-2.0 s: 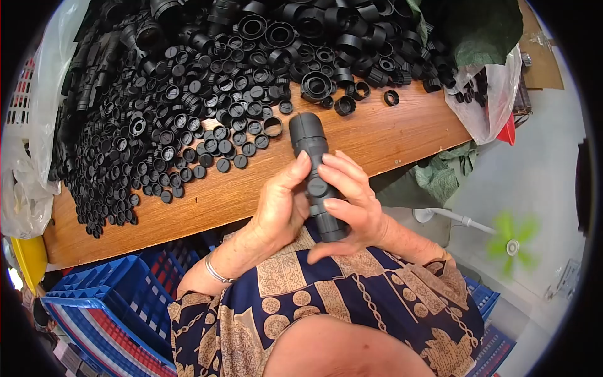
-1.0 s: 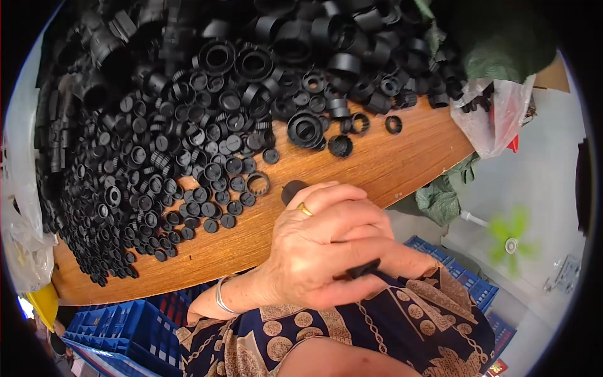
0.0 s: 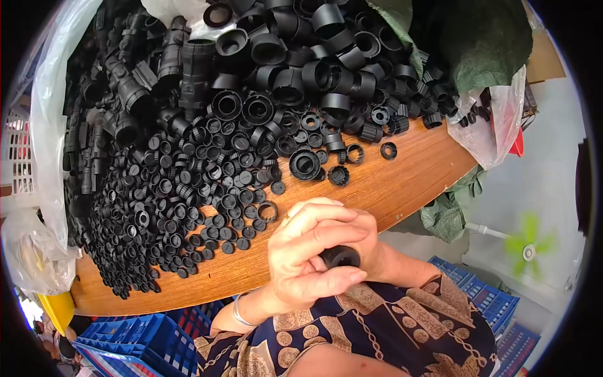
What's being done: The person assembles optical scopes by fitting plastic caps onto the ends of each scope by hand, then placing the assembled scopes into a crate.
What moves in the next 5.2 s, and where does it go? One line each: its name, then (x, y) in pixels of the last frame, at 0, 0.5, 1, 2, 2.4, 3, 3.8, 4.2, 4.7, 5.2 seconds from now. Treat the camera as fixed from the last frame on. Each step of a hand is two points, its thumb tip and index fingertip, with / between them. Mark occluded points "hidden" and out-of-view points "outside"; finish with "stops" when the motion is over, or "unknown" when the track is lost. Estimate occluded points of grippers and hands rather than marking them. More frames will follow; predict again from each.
black plastic scope: (337, 254) (345, 259) (349, 254) hidden hidden (326, 239) (318, 239) (317, 233) (301, 236) (213, 212)
left hand: (362, 281)/(361, 232) (367, 277)/(368, 241) (373, 277)/(370, 236) outside/(167, 255) outside/(139, 238) (84, 365)/(116, 170) (302, 272)/(287, 209) (310, 264)/(291, 212) (286, 254)/(286, 224) (194, 249)/(218, 214)
right hand: (306, 267)/(310, 251) (303, 265)/(299, 237) (315, 251)/(316, 238) (310, 254)/(309, 238) (309, 259)/(308, 241) (309, 233)/(309, 223) (399, 234)/(338, 179) (394, 191)/(341, 190) (374, 171)/(321, 202) (284, 244)/(270, 236)

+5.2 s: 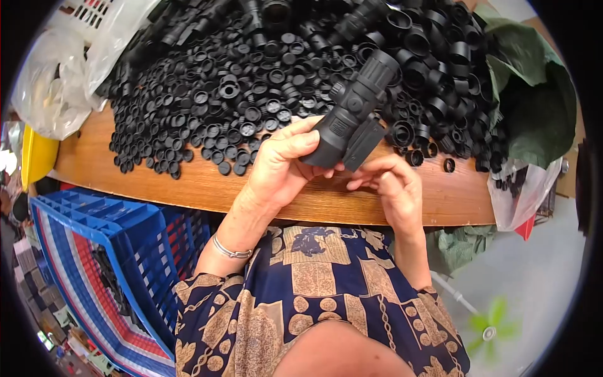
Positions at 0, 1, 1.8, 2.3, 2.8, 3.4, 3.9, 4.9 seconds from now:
black plastic scope: (274, 13) (283, 11) (369, 132) (361, 209) (349, 190) (352, 173) (363, 170) (369, 208)
small black knob cap: hidden hidden hidden hidden hidden (386, 156) (375, 185) (355, 214)
left hand: (313, 129)/(339, 120) (302, 21)/outside (334, 159)/(330, 107) (353, 221)/(374, 175) (354, 204)/(364, 161) (366, 196)/(356, 133) (380, 215)/(364, 134) (356, 229)/(379, 182)
right hand: (384, 174)/(364, 167) (356, 178)/(349, 174) (412, 146)/(405, 111) (392, 201)/(385, 171) (393, 176)/(394, 164) (383, 161)/(387, 150) (374, 193)/(381, 181) (399, 207)/(398, 169)

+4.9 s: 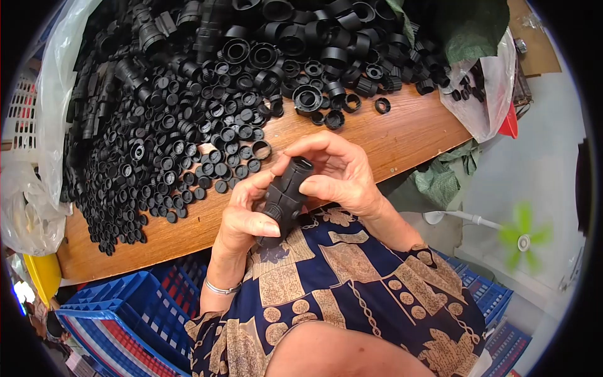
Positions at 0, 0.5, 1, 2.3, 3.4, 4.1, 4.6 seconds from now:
black plastic scope: (284, 200) (286, 199) (294, 195) (305, 188) (300, 195) (274, 194) (272, 186)
ribbed black ring: (351, 104) (351, 104) (351, 104) (352, 101) (313, 180) (277, 172) (271, 169)
ribbed black ring: (334, 120) (334, 120) (334, 120) (334, 120) (334, 120) (358, 117) (362, 111)
left hand: (270, 229)/(293, 167) (297, 242)/(300, 172) (304, 239)/(305, 164) (318, 233)/(313, 172) (323, 231)/(311, 163) (291, 222)/(272, 151) (286, 220)/(269, 148)
right hand: (305, 188)/(286, 150) (307, 193)/(287, 156) (313, 192)/(299, 144) (359, 114)/(361, 101) (312, 193)/(311, 172) (360, 131)/(367, 127) (391, 111)/(394, 104)

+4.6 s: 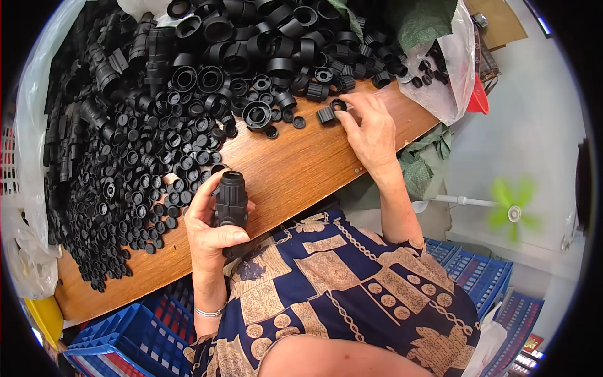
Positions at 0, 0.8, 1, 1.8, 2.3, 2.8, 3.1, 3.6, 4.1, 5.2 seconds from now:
black plastic scope: (231, 207) (252, 216) (256, 215) (263, 214) (267, 209) (253, 157) (263, 152) (268, 152) (265, 150) (258, 190)
ribbed black ring: (232, 190) (254, 203) (258, 206) (265, 206) (257, 181) hidden hidden hidden hidden hidden
smooth black end cap: (338, 107) (266, 183) (263, 194) (271, 194) (254, 172) hidden hidden hidden hidden hidden
left hand: (248, 239)/(226, 170) (271, 251)/(249, 178) (275, 251)/(251, 173) (281, 248)/(267, 170) (260, 194)/(251, 158) (228, 189)/(205, 150) (269, 142)/(269, 118) (274, 148)/(272, 138) (267, 141)/(275, 133) (266, 198)/(259, 171)
right hand: (344, 112)/(347, 104) (273, 175)/(255, 178) (270, 180)/(251, 191) (277, 168)/(261, 188) (287, 289)/(285, 237) (247, 174)/(234, 123) (254, 174)/(250, 127) (253, 173)/(259, 126) (252, 170)/(255, 124) (256, 206)/(250, 165)

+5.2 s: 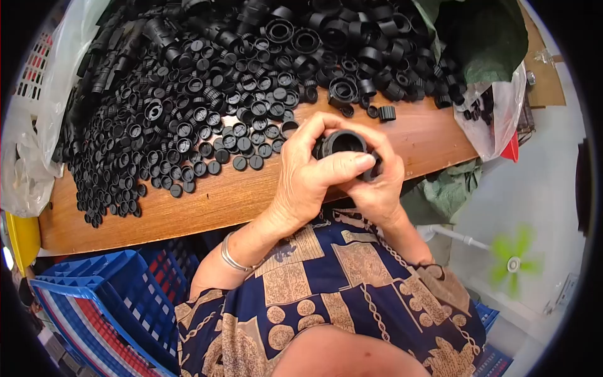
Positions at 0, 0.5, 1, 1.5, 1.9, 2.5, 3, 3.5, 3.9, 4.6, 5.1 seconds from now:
black plastic scope: (346, 154) (346, 157) (365, 128) (351, 127) (346, 123) (351, 158) (309, 166) (305, 160) (305, 153) (320, 171) (319, 178)
ribbed black ring: hidden hidden (333, 158) (311, 147) (310, 152) hidden hidden hidden hidden hidden hidden
smooth black end cap: hidden hidden (326, 165) (299, 149) hidden hidden hidden hidden hidden hidden hidden
black slanted lens hood: (370, 57) (370, 57) (370, 57) (370, 57) (370, 57) (370, 57) (370, 57) (373, 62) (346, 125) (337, 157) (351, 165)
left hand: (365, 159)/(349, 136) (369, 169)/(349, 132) (319, 139)/(322, 115) (324, 165)/(309, 124) (301, 164)/(303, 124) (331, 208)/(332, 126) (328, 214)/(332, 144) (333, 206)/(324, 136) (324, 198)/(329, 111) (356, 207)/(337, 127) (345, 221)/(344, 131)
right hand: (330, 171)/(344, 127) (327, 178)/(346, 127) (390, 119)/(372, 99) (414, 122)/(379, 82) (420, 130)/(368, 80) (381, 176)/(356, 115) (381, 103)/(379, 93) (382, 69)/(385, 58) (355, 150)/(358, 124) (350, 172)/(355, 163) (397, 174)/(378, 163)

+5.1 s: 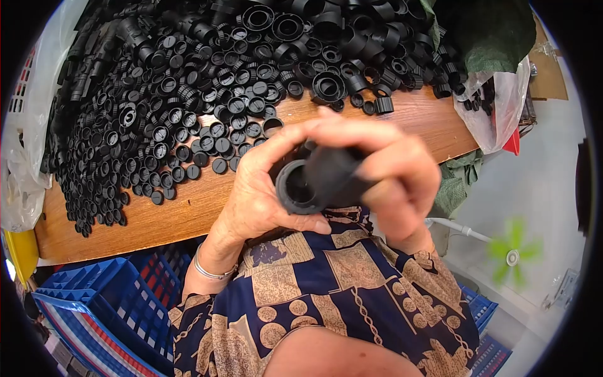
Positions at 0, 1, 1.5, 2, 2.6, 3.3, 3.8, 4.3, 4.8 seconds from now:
black plastic scope: (301, 186) (310, 178) (348, 158) (375, 146) (369, 144) (346, 152) (357, 136) (312, 121) (243, 28)
ribbed black ring: hidden hidden (361, 196) hidden hidden (387, 155) (406, 125) (374, 102) hidden
smooth black end cap: hidden hidden (370, 211) (405, 148) (387, 150) (398, 158) (421, 123) (394, 97) hidden
black slanted lens hood: (334, 175) (320, 167) (331, 108) hidden hidden (299, 146) (302, 143) (237, 145) (198, 53)
left hand: (332, 233)/(330, 130) (341, 215)/(338, 148) (321, 133)/(356, 141) (405, 167)/(392, 107) (388, 172)/(386, 125) (272, 91)/(296, 78) (280, 129)/(286, 104) (287, 158)/(258, 104) (273, 134)/(266, 123)
right hand: (390, 192)/(368, 174) (346, 174)/(345, 164) (330, 209)/(360, 177) (351, 146)/(359, 118) (335, 144)/(343, 134) (347, 136)/(345, 127) (386, 110)/(367, 105) (408, 101)/(350, 59) outside

